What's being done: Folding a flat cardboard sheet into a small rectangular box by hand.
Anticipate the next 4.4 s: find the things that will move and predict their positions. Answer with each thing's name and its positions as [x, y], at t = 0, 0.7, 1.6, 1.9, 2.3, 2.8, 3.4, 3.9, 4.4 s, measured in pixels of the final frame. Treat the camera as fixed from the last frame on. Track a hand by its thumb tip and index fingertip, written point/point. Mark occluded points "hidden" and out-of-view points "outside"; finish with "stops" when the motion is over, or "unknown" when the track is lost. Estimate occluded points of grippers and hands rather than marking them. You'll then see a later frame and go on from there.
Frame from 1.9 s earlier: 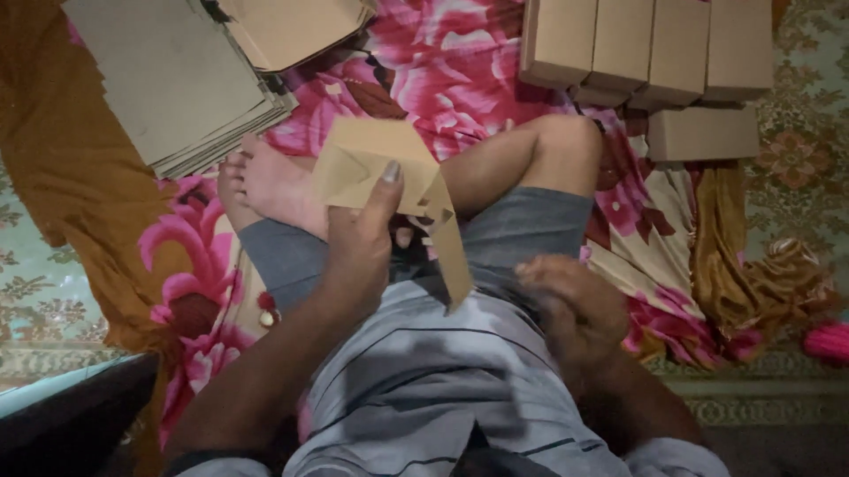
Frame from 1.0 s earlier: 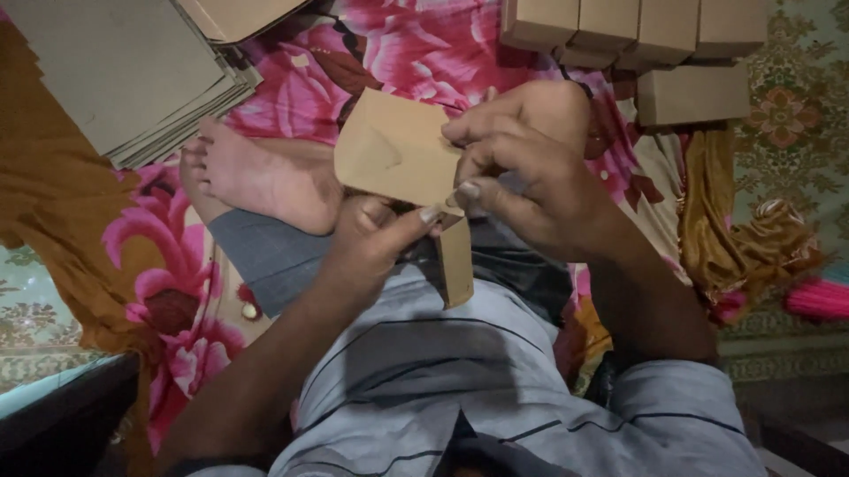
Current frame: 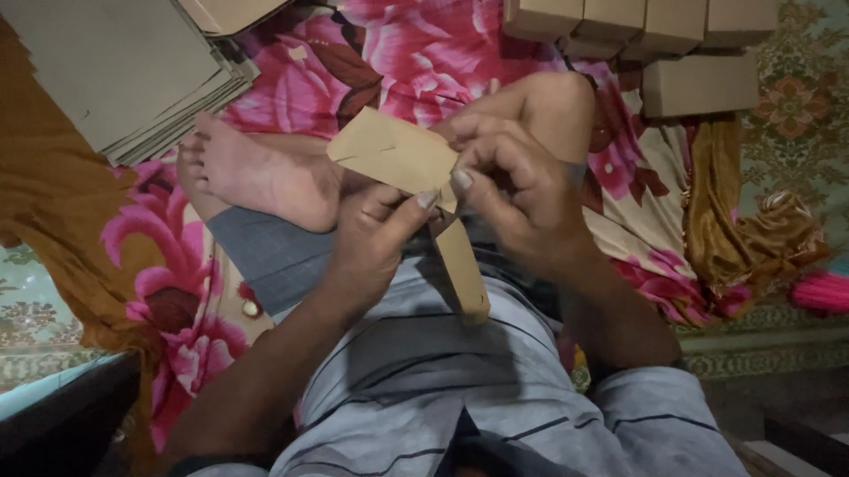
brown cardboard box with hinged lid: [403, 162] [400, 126] [410, 169] [413, 171] [409, 180] [419, 173] [411, 171] [419, 180] [424, 171]
left hand: [431, 196]/[441, 203] [420, 160]/[423, 185] [437, 214]/[444, 214] [434, 217]/[435, 225] [437, 227]/[439, 233] [438, 209]/[440, 215] [429, 208]/[440, 205] [447, 221]/[447, 221] [444, 210]/[446, 216]
right hand: [463, 172]/[467, 173] [460, 150]/[470, 160] [463, 197]/[474, 204] [460, 207]/[467, 208] [453, 207]/[463, 209] [463, 203]/[465, 204] [457, 195]/[468, 196] [463, 208]/[469, 207] [465, 206]/[468, 205]

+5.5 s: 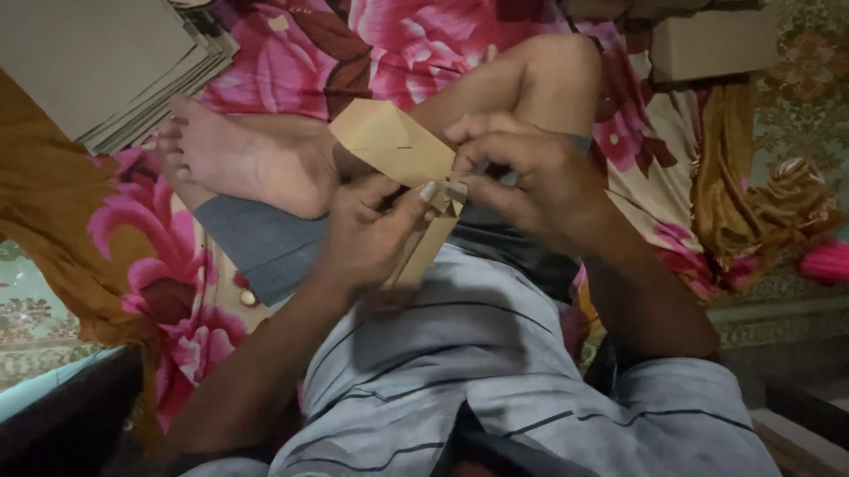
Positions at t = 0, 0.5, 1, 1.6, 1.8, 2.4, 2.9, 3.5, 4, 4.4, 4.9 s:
brown cardboard box with hinged lid: [401, 152] [403, 153] [404, 186] [401, 190] [400, 198] [384, 160] [349, 128] [372, 151] [391, 166] [399, 174] [400, 168]
left hand: [429, 186]/[434, 194] [434, 188]/[431, 221] [427, 218]/[436, 213] [425, 223]/[432, 208] [422, 228]/[426, 199] [401, 170]/[405, 155] [362, 138]/[375, 156] [399, 166]/[400, 183] [427, 203]/[440, 200] [427, 214]/[442, 202] [427, 212]/[429, 207]
right hand: [458, 183]/[459, 178] [458, 182]/[462, 181] [454, 198]/[458, 194] [451, 195]/[451, 184] [448, 199]/[450, 191] [430, 232]/[451, 167] [378, 299]/[375, 265] [468, 190]/[471, 141] [454, 196]/[458, 187] [458, 195]/[461, 198] [456, 186]/[458, 194]

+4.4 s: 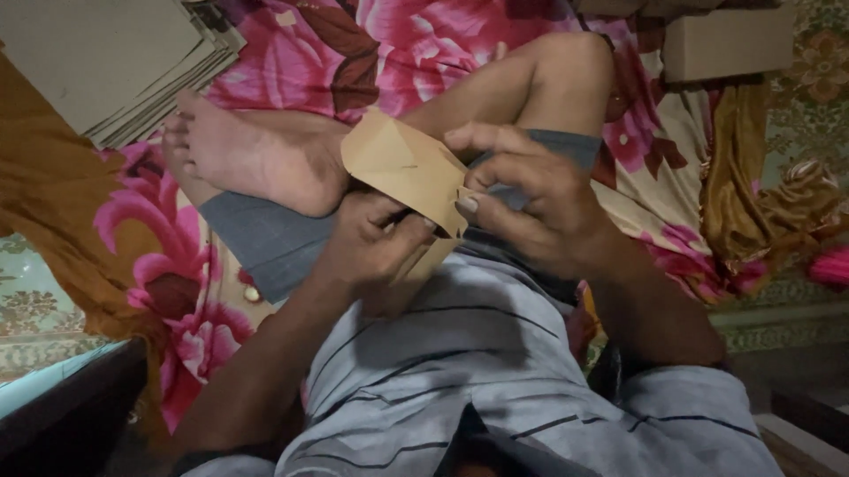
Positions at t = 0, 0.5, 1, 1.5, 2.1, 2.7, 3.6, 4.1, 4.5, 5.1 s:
brown cardboard box with hinged lid: [406, 175] [407, 169] [416, 179] [406, 172] [387, 164] [347, 118] [364, 121] [376, 145] [366, 135] [374, 135]
left hand: [433, 216]/[448, 203] [433, 213]/[436, 208] [448, 219]/[454, 201] [426, 200]/[437, 202] [402, 182]/[412, 183] [362, 132]/[380, 160] [382, 149]/[403, 176] [358, 224]/[312, 188] [365, 173]/[333, 80] [332, 169]/[347, 86]
right hand: [465, 198]/[468, 200] [463, 188]/[466, 196] [466, 194]/[469, 188] [457, 179]/[461, 178] [437, 210]/[449, 138] [399, 245]/[415, 226] [486, 151]/[471, 127] [489, 124]/[466, 116] [475, 129]/[458, 114] [388, 265]/[396, 263]

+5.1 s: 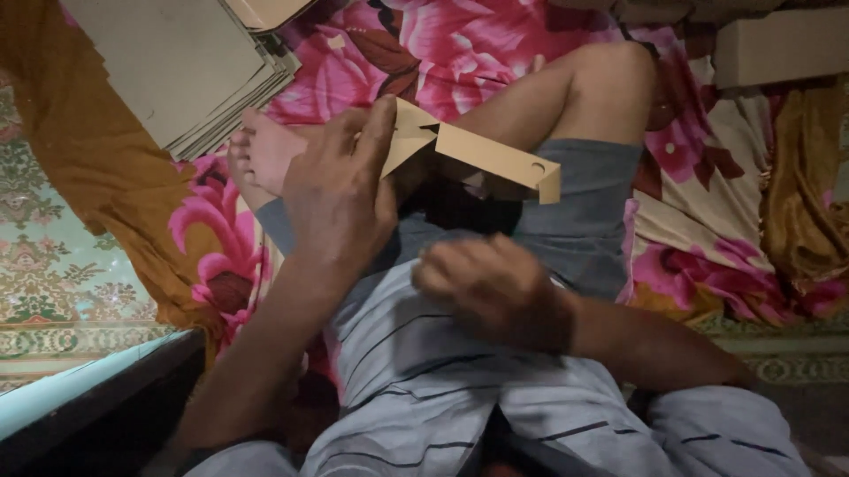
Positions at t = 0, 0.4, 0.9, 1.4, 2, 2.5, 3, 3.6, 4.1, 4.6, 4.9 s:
brown cardboard box with hinged lid: [411, 143] [408, 143] [411, 141] [411, 140] [409, 140] [408, 143] [414, 152] [420, 176] [424, 189] [435, 189] [445, 197]
left hand: [373, 175]/[388, 99] [380, 168]/[385, 99] [381, 174]/[385, 104] [384, 168]/[385, 104] [378, 174]/[382, 107] [386, 181]/[376, 101] [426, 187]/[386, 99] [400, 146]/[393, 132] [408, 162]/[395, 145] [408, 160]/[400, 147] [426, 181]/[410, 163]
right hand: [421, 264]/[428, 261] [423, 163]/[415, 168] [419, 148]/[419, 183] [419, 147]/[419, 181] [417, 146]/[420, 177] [420, 150]/[409, 170] [425, 149]/[426, 179] [428, 172]/[424, 173] [422, 184]/[428, 198] [435, 181]/[427, 195] [443, 191]/[439, 206]

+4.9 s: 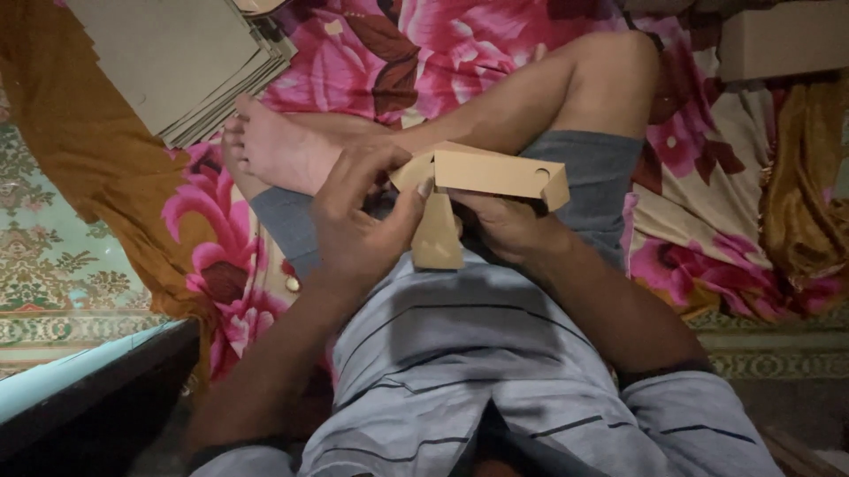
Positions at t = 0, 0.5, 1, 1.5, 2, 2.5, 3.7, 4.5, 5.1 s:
brown cardboard box with hinged lid: [444, 188] [442, 188] [443, 190] [437, 179] [433, 160] [420, 154] [394, 160] [398, 137] [355, 139]
left hand: [425, 172]/[409, 152] [421, 174]/[407, 148] [421, 177]/[405, 154] [455, 216]/[373, 149] [432, 203]/[388, 154] [368, 198]/[401, 173] [338, 185]/[354, 159] [471, 279]/[465, 263] [347, 105]/[363, 93]
right hand: [442, 182]/[438, 197] [441, 195]/[438, 189] [442, 193]/[440, 189] [449, 172]/[441, 166] [447, 152]/[434, 154] [446, 159]/[440, 173] [505, 295]/[522, 267] [493, 168]/[482, 123] [408, 273]/[434, 190]

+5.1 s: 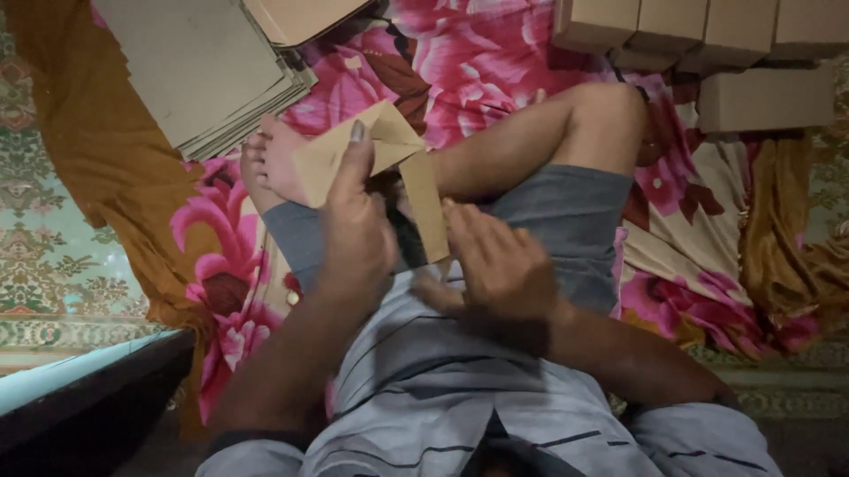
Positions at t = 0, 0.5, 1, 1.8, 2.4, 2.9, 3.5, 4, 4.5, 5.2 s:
brown cardboard box with hinged lid: [378, 159] [405, 173] [412, 172] [415, 180] [434, 165] [497, 206] [499, 167] [509, 142] [480, 132] [469, 175]
left hand: [373, 130]/[385, 121] [434, 177]/[417, 159] [460, 204]/[443, 167] [459, 202]/[451, 181] [493, 241]/[511, 200] [550, 251]/[561, 220] [506, 244]/[504, 245] [485, 219]/[479, 207] [396, 207]/[363, 165] [428, 210]/[423, 191]
right hand: [418, 282]/[446, 208] [464, 196]/[474, 178] [479, 191]/[483, 185] [482, 195]/[486, 186] [468, 227]/[479, 183] [535, 210]/[542, 185] [683, 180]/[685, 147] [569, 134]/[586, 111] [557, 164]/[552, 161] [550, 194]/[561, 164]

